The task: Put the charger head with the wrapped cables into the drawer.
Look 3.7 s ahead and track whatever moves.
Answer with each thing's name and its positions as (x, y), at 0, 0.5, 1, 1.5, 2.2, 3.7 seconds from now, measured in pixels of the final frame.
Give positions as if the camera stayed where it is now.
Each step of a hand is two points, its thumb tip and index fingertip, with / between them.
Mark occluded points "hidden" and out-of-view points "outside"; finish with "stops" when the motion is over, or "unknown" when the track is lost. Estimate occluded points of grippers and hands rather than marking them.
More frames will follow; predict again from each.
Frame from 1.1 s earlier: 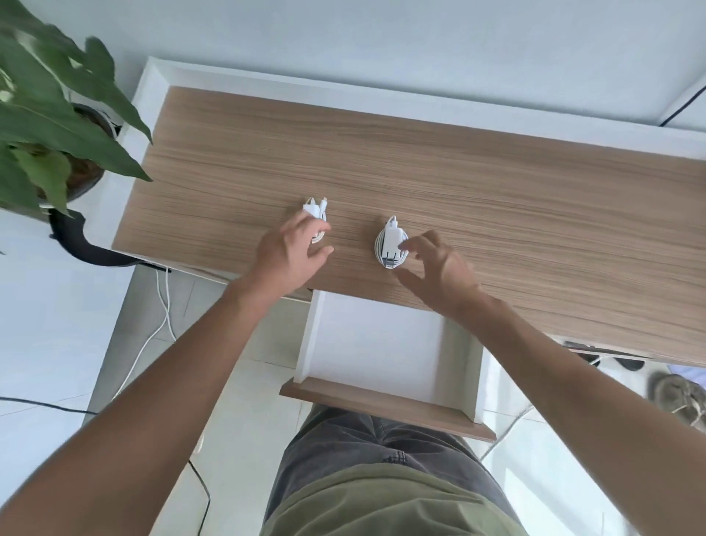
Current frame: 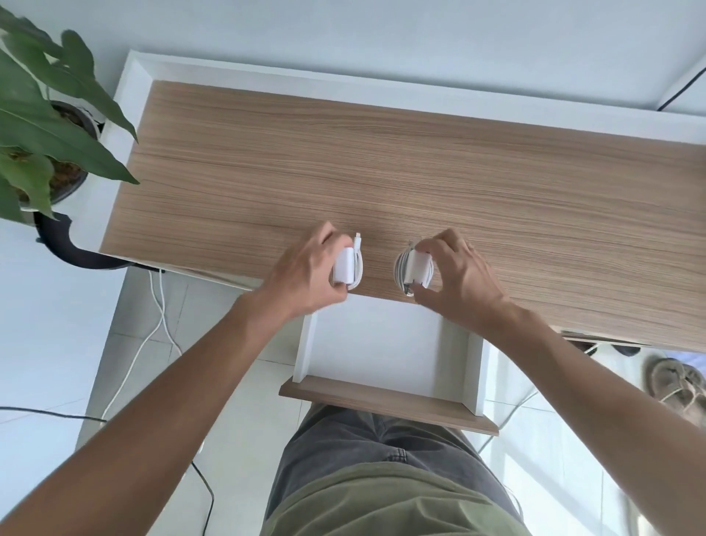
white charger with wrapped cable: (347, 265) (367, 349) (374, 322) (380, 320) (383, 318) hidden
white charger with wrapped cable: (414, 269) (424, 358) (413, 328) (412, 329) (416, 327) hidden
left hand: (340, 284)/(347, 249) (362, 364)/(371, 333) (366, 339)/(373, 311) (370, 343)/(379, 307) (370, 403)/(371, 392) (397, 266)/(383, 232)
right hand: (415, 290)/(421, 252) (428, 380)/(426, 344) (415, 343)/(416, 313) (417, 350)/(421, 317) (437, 425)/(433, 412) (454, 316)/(452, 271)

